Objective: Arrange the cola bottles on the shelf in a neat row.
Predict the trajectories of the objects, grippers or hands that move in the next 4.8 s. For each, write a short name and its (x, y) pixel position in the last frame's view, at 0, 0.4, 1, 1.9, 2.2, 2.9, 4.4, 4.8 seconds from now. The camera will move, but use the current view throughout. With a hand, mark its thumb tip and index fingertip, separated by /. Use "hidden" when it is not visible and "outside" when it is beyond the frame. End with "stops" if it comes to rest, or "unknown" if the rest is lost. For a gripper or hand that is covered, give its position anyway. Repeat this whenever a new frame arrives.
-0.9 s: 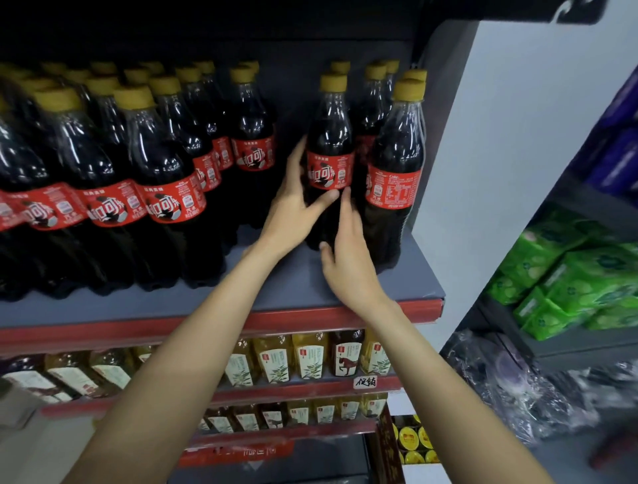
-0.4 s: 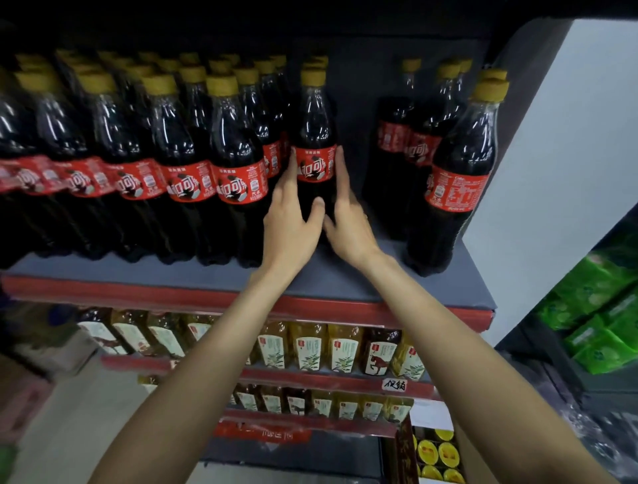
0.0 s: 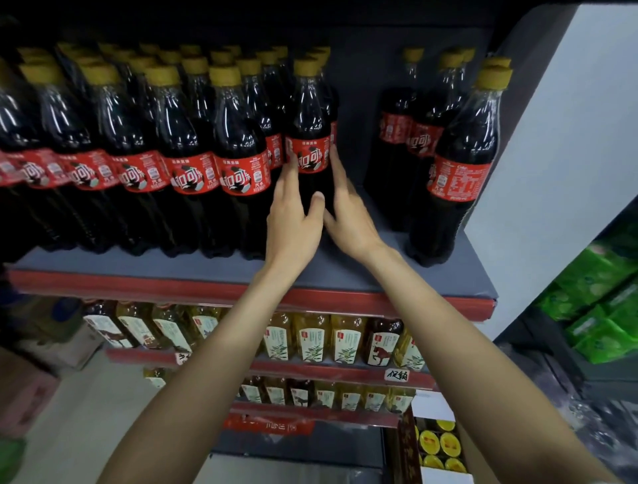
cola bottle with yellow cap: (458, 178) (458, 178) (356, 179) (300, 176) stops
cola bottle with yellow cap: (395, 127) (395, 127) (395, 127) (395, 127) (395, 127) (395, 127) (382, 126) (375, 121)
left hand: (316, 190)/(293, 150) (278, 210)/(258, 177) (267, 222)/(228, 176) (267, 223)/(229, 178) (270, 222)/(231, 182) (418, 182)/(392, 144) (366, 144)/(355, 121) (364, 136)/(354, 126)
right hand: (315, 204)/(330, 145) (418, 225)/(470, 192) (336, 234)/(381, 161) (293, 227)/(332, 163) (290, 230)/(327, 162) (441, 208)/(487, 151) (363, 175)/(388, 133) (352, 176)/(375, 134)

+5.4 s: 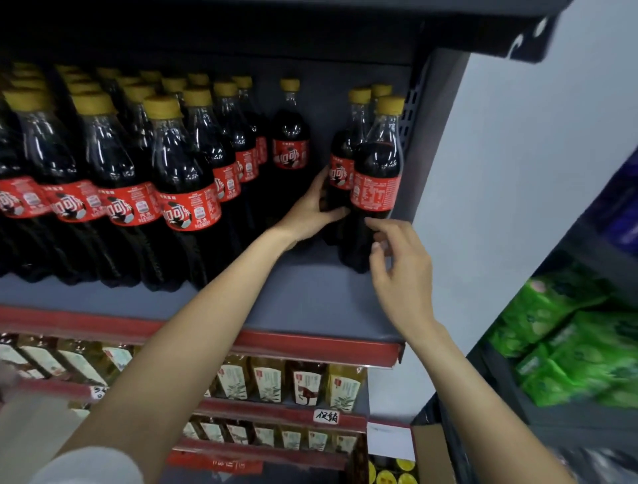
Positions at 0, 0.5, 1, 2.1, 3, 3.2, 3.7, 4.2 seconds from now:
cola bottle with yellow cap: (342, 173) (294, 173) (282, 168) (287, 171) stops
cola bottle with yellow cap: (376, 191) (376, 191) (376, 191) (346, 197) (256, 193) (262, 192) stops
cola bottle with yellow cap: hidden (361, 166) (361, 166) (361, 166) (361, 166) (361, 166) (370, 162) (320, 221)
left hand: (345, 212)/(329, 169) (297, 210)/(270, 163) (280, 202)/(260, 167) (317, 211)/(322, 185) (271, 244)/(241, 193) (272, 247)/(246, 198) (272, 242)/(253, 181) (294, 252)/(265, 197)
right hand: (379, 243)/(366, 219) (308, 245)/(319, 185) (300, 241)/(305, 178) (330, 231)/(360, 182) (255, 224)/(283, 177) (278, 221)/(296, 177) (343, 193)/(385, 141) (307, 245)/(356, 162)

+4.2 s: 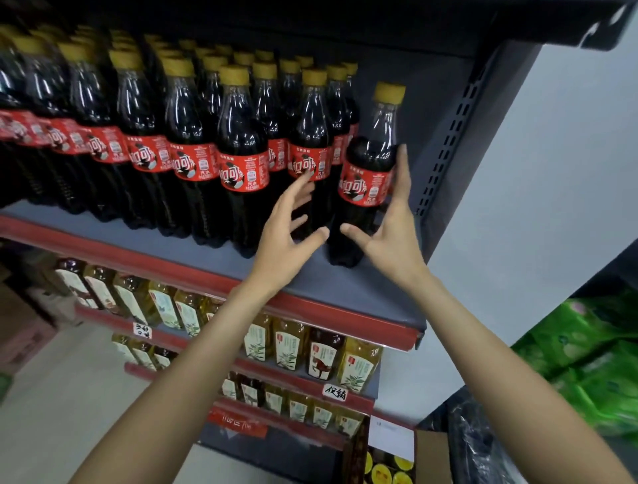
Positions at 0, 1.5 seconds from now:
cola bottle with yellow cap: (365, 183) (269, 195)
left hand: (330, 226)/(310, 171) (253, 241)/(215, 181)
right hand: (342, 223)/(402, 148) (281, 240)/(320, 168)

